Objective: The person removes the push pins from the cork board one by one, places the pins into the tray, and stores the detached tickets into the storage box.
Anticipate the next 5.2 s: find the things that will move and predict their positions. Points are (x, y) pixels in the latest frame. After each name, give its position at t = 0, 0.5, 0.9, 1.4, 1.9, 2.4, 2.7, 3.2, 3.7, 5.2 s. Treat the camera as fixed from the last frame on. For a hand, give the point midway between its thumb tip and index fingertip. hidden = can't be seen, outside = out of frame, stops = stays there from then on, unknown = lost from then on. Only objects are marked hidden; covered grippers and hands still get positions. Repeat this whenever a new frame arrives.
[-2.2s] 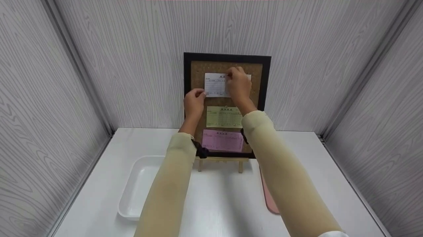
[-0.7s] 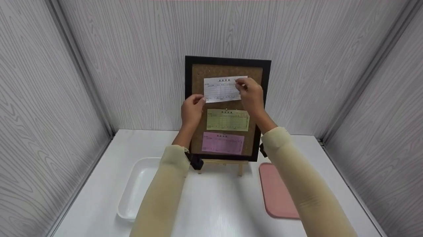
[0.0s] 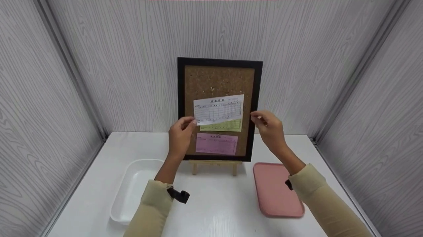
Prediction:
white paper ticket: (219, 110) (205, 129) (190, 141) (167, 157) (148, 171) (140, 175) (137, 179) (141, 183) (143, 189) (139, 198)
small metal push pin: (251, 115) (267, 140) (271, 156) (275, 175) (276, 188) (277, 193) (277, 194) (275, 196) (273, 198) (273, 202)
left hand: (193, 117) (179, 137) (164, 150) (142, 168) (124, 183) (116, 188) (117, 189) (119, 191) (124, 194) (163, 162)
right hand: (250, 113) (263, 138) (268, 154) (271, 172) (273, 184) (274, 190) (274, 192) (272, 193) (271, 196) (260, 162)

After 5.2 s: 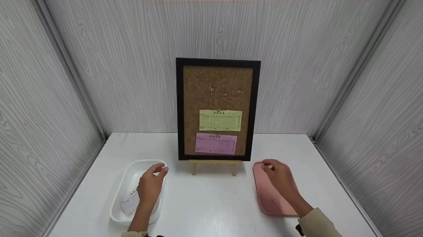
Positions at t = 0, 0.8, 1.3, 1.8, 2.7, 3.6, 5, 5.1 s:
left hand: (163, 162) (187, 136) (194, 126) (197, 120) (199, 115) (197, 115) (196, 116) (195, 118)
right hand: (259, 161) (239, 133) (226, 121) (219, 109) (215, 107) (215, 107) (216, 110) (218, 111)

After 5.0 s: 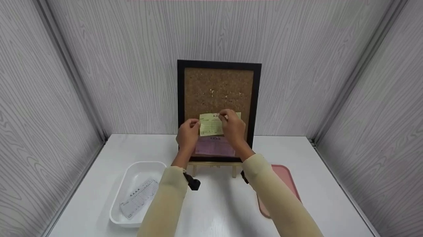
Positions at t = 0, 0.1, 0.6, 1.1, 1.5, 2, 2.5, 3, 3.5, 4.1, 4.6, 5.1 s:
yellow paper ticket: (217, 124) (218, 126) (210, 134) (200, 149) (181, 158) (156, 168) (139, 180) (136, 187) (140, 189) (139, 195) stops
small metal push pin: (219, 115) (222, 117) (238, 132) (259, 156) (270, 172) (276, 187) (277, 198) (277, 200) (276, 200) hidden hidden hidden
left hand: (197, 118) (196, 120) (185, 129) (173, 144) (154, 156) (128, 169) (112, 182) (110, 187) (114, 187) (112, 188) (132, 176) (167, 163)
right hand: (217, 112) (219, 113) (236, 130) (257, 154) (268, 169) (274, 185) (275, 196) (275, 198) (274, 198) (272, 191) (259, 178) (245, 165)

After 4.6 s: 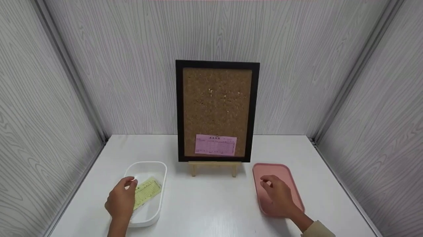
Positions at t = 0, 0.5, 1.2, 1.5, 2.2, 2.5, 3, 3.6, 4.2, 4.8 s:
left hand: (132, 176) (166, 163) (187, 147) (189, 143) (193, 141) stops
right hand: (259, 178) (245, 164) (227, 150) (223, 143) (215, 135) (214, 134) (215, 134) (212, 134) (213, 134) (213, 137)

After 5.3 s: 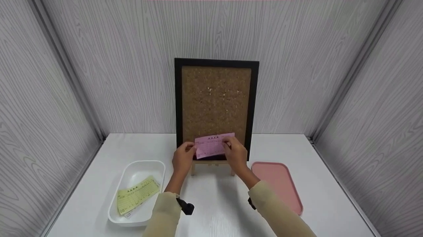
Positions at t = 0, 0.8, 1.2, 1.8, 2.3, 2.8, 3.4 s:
pink paper ticket: (214, 146) (203, 150) (188, 156) (157, 165) (139, 177) (138, 185) (137, 190)
small metal push pin: (223, 141) (247, 152) (262, 158) (272, 170) (274, 181) (273, 187) (271, 191)
left hand: (193, 142) (180, 149) (163, 157) (133, 169) (117, 182) (115, 189) (114, 194)
right hand: (220, 139) (244, 149) (259, 156) (269, 168) (272, 178) (270, 185) (268, 188)

